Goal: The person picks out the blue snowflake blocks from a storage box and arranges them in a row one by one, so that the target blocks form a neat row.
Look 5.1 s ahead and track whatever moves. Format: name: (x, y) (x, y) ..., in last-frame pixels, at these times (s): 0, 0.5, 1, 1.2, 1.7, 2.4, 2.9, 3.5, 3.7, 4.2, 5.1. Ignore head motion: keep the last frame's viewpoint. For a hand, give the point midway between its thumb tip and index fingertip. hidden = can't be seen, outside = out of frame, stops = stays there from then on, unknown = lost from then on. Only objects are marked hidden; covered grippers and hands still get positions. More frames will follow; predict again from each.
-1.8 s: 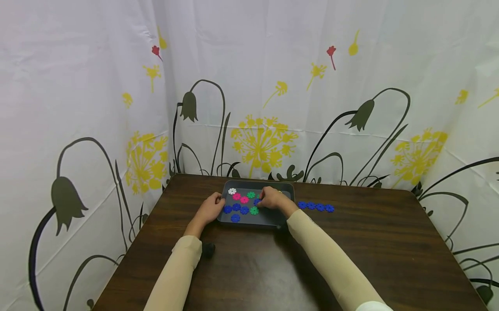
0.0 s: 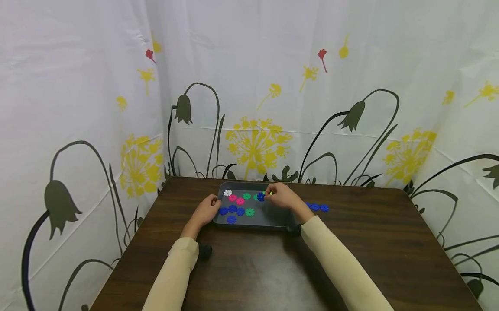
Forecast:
blue snowflake block: (261, 197) (277, 193) (292, 191) (300, 191) (323, 193) (334, 206) stops
right hand: (255, 197) (271, 193) (286, 192) (294, 192) (316, 194) (326, 208) (325, 210) (327, 209) (322, 206) (287, 193) (236, 205)

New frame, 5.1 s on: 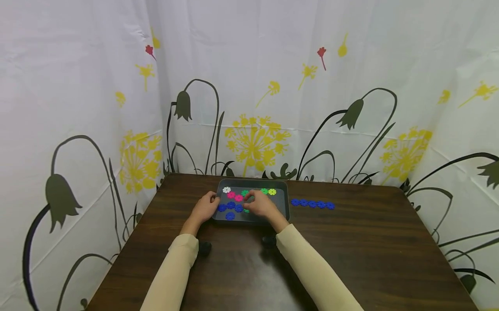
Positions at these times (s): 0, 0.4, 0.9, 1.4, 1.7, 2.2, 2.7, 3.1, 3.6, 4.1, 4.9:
blue snowflake block: (239, 208) (239, 208) (239, 207) (240, 207) (240, 207) (240, 207) (253, 205) (274, 199) (301, 189) (324, 191) (342, 203)
right hand: (234, 202) (232, 202) (231, 206) (232, 206) (232, 208) (232, 211) (245, 204) (266, 198) (294, 190) (317, 191) (333, 202)

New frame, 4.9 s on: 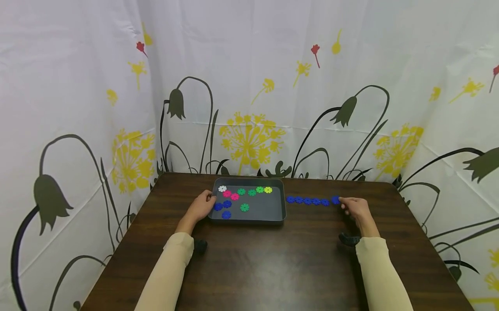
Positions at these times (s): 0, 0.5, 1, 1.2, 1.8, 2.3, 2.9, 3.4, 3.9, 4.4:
right hand: (327, 199) (326, 202) (327, 201) (328, 200) (311, 190) (264, 189) (227, 202) (220, 210) stops

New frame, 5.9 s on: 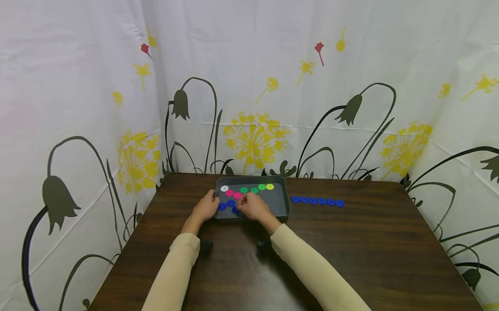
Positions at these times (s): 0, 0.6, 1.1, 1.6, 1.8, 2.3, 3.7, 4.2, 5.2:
blue snowflake block: (235, 209) (244, 204) (260, 200) (278, 194) (287, 192) (314, 186) (349, 203) (349, 203) hidden
right hand: (230, 206) (237, 201) (253, 197) (271, 192) (281, 189) (307, 185) (341, 201) (342, 203) (319, 194)

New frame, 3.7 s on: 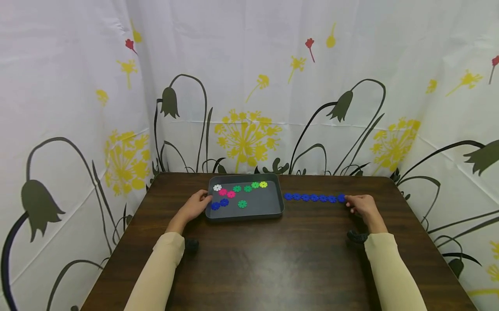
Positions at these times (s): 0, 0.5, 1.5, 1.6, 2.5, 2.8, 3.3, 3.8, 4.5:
right hand: (333, 197) (334, 199) (312, 191) (305, 188) (225, 197) (215, 200) stops

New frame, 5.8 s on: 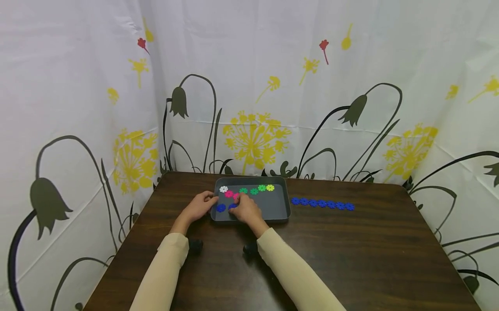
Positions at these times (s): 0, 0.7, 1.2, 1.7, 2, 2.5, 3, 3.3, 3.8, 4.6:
blue snowflake block: (232, 207) (230, 211) (229, 212) (235, 207) (240, 202) (255, 196) (278, 188) (289, 188) (310, 186) (342, 189)
right hand: (224, 206) (224, 207) (222, 209) (230, 207) (234, 201) (249, 195) (271, 190) (282, 188) (303, 186) (334, 189)

